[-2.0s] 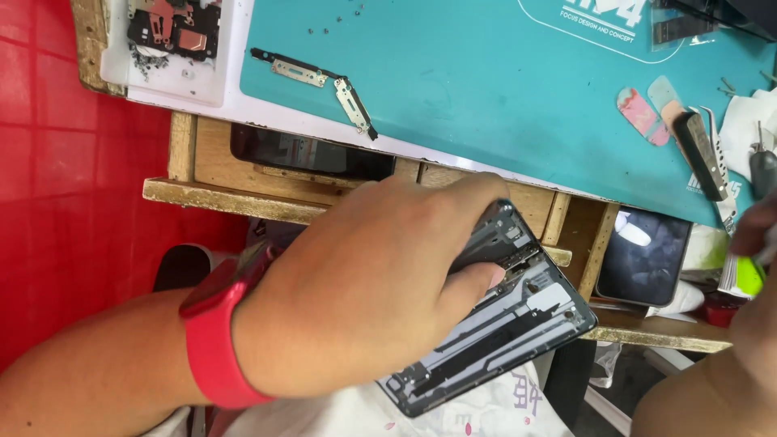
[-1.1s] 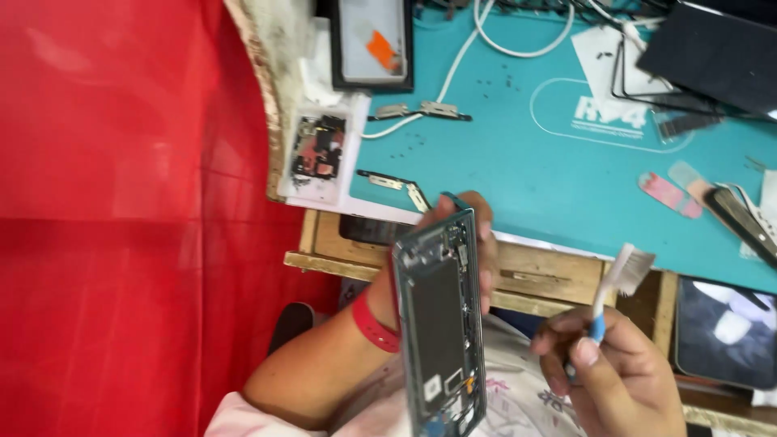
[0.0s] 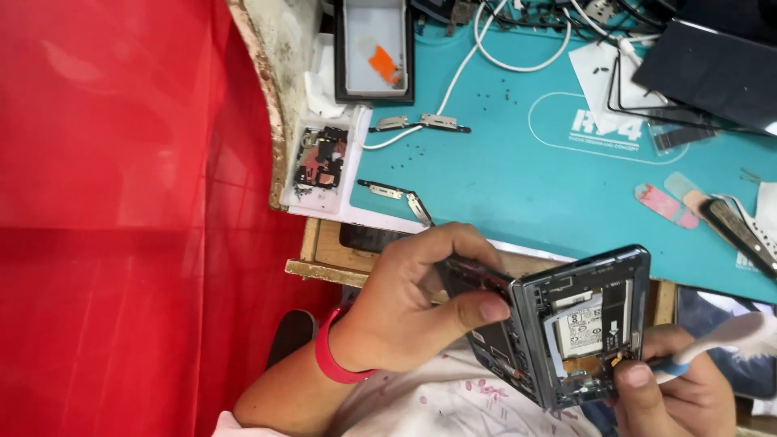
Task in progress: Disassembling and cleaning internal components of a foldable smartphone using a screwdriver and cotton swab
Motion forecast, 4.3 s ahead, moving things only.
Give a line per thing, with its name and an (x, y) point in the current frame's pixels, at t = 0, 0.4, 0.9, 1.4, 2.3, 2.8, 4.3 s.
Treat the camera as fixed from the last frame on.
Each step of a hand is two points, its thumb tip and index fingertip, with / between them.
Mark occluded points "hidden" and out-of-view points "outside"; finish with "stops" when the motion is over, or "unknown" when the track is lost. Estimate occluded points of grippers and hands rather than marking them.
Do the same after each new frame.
disassembled foldable smartphone: (546, 325) (554, 337) (540, 348) (534, 354) (552, 330) (566, 315) (571, 352)
white and blue toothbrush: (694, 354) (701, 418) (678, 414) (688, 407) (710, 393) (685, 366) (671, 349)
left hand: (508, 313)/(500, 273) (533, 342)/(490, 279) (529, 360)/(473, 297) (527, 376)/(474, 311) (505, 326)/(473, 281) (523, 318)/(489, 279) (569, 349)/(554, 311)
right hand: (623, 360)/(630, 365) (620, 367)/(631, 384) (624, 382)/(614, 404) (628, 400)/(632, 434) (631, 364)/(649, 360) (629, 341)/(648, 339) (616, 357)/(612, 347)

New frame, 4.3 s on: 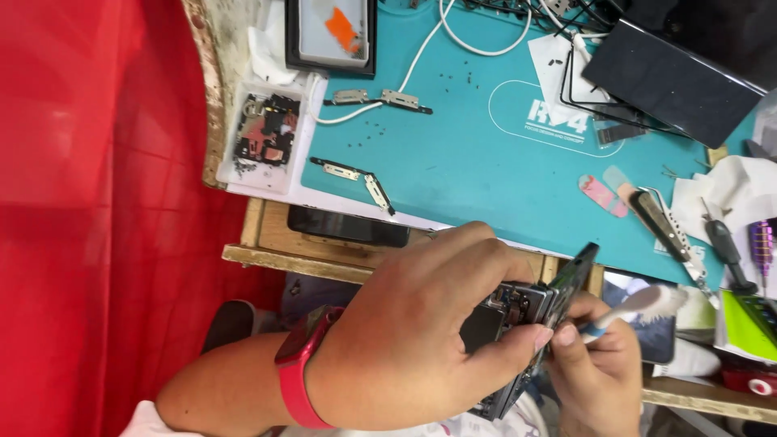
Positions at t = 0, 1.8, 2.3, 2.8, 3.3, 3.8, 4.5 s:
disassembled foldable smartphone: (528, 328) (586, 336) (604, 296) (619, 292) (508, 239) (514, 228) (496, 224)
white and blue toothbrush: (607, 320) hidden hidden hidden (674, 308) (651, 294) (602, 311)
left hand: (542, 325)/(526, 288) (575, 371)/(563, 336) (587, 380)/(578, 362) (570, 376)/(565, 351) (522, 243)/(492, 227) (531, 233)/(505, 223) (512, 205)/(484, 192)

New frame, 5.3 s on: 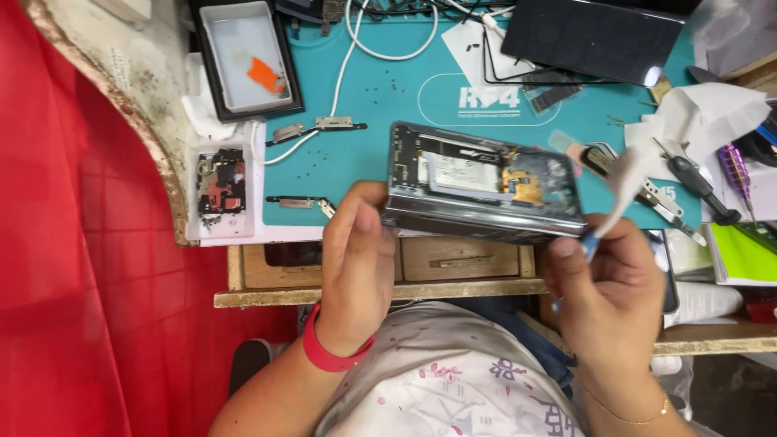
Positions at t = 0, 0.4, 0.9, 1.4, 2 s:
disassembled foldable smartphone: (486, 182) (503, 188) (514, 182) (502, 172) (478, 289)
white and blue toothbrush: (599, 233) (631, 228) (634, 218) (620, 239) (614, 216)
left hand: (363, 210)/(399, 211) (402, 211)/(394, 233) (398, 224)/(404, 231) (382, 232)/(397, 191) (473, 256)/(474, 257)
right hand: (560, 242)/(577, 234) (591, 227)/(618, 227) (592, 212)/(610, 203) (585, 239)/(610, 234) (568, 244)/(551, 218)

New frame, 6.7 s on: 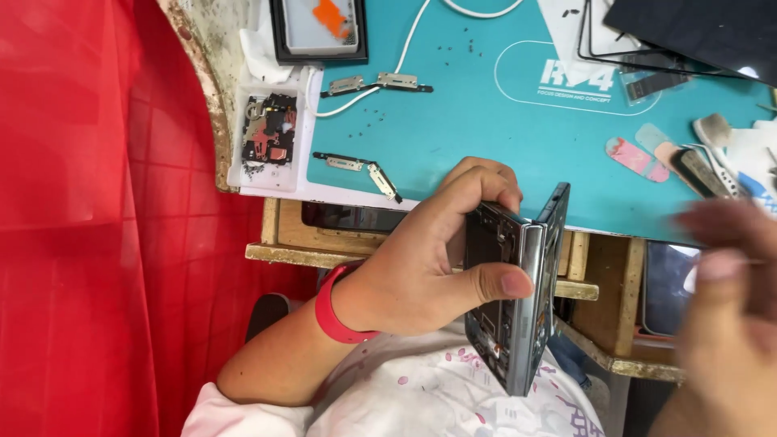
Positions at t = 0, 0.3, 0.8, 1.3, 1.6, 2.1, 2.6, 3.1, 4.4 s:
disassembled foldable smartphone: (522, 285) (535, 275) (546, 248) (625, 303) (620, 288) (627, 278) (629, 276) (633, 274) (600, 280)
left hand: (526, 282)/(515, 218) (530, 262)/(517, 208) (523, 244)/(487, 156) (660, 411)/(615, 291) (626, 297)/(616, 249) (644, 355)/(617, 250) (643, 317)/(618, 243) (632, 296)/(614, 241) (490, 329)/(543, 249)
right hand: (723, 255)/(708, 211) (551, 305)/(584, 231) (593, 279)/(638, 237) (582, 262)/(579, 194) (582, 238)/(554, 187) (589, 228)/(549, 183) (601, 221)/(563, 183) (635, 200)/(605, 180) (628, 297)/(623, 235)

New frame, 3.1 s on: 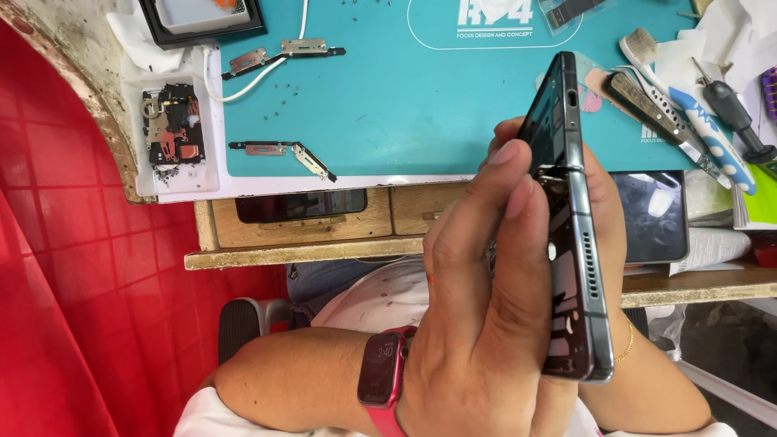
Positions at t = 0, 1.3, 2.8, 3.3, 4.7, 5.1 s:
disassembled foldable smartphone: (571, 216) (541, 228) (506, 209) (507, 215) (503, 226) (506, 237)
left hand: (570, 240)/(528, 183) (413, 306)/(472, 206) (410, 220)/(470, 125) (405, 240)/(448, 131) (392, 200)/(454, 121) (376, 176)/(465, 131)
right hand: (568, 135)/(538, 118) (577, 240)/(568, 175) (545, 216)/(592, 180) (536, 243)/(619, 226) (591, 228)/(615, 181) (603, 219)/(603, 163)

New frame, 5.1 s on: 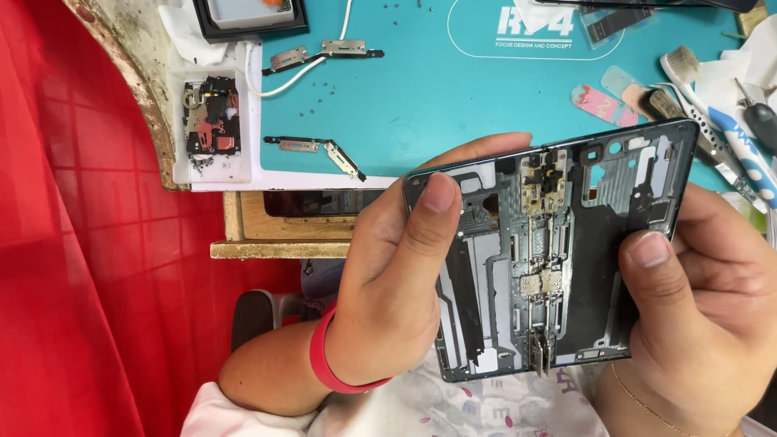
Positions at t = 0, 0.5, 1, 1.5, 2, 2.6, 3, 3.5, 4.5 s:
disassembled foldable smartphone: (544, 249) (548, 247) (576, 200) (525, 166) (519, 180) (467, 151) (471, 143) (479, 136) (479, 136)
black precision screwdriver: (762, 125) (762, 125) (762, 125) (762, 125) (762, 125) (762, 125) (760, 130) outside (670, 123)
left hand: (435, 183)/(514, 143) (439, 186)/(521, 145) (334, 146)/(326, 65) (405, 181)/(402, 112) (434, 195)/(466, 156) (427, 226)/(377, 128) (412, 227)/(379, 143) (460, 219)/(447, 180) (495, 222)/(504, 150)
right hand: (643, 238)/(641, 182) (651, 245)/(645, 192) (622, 244)/(619, 205) (554, 238)/(572, 170) (530, 257)/(537, 227) (589, 276)/(550, 256) (771, 150)/outside outside (647, 135)/(707, 91)

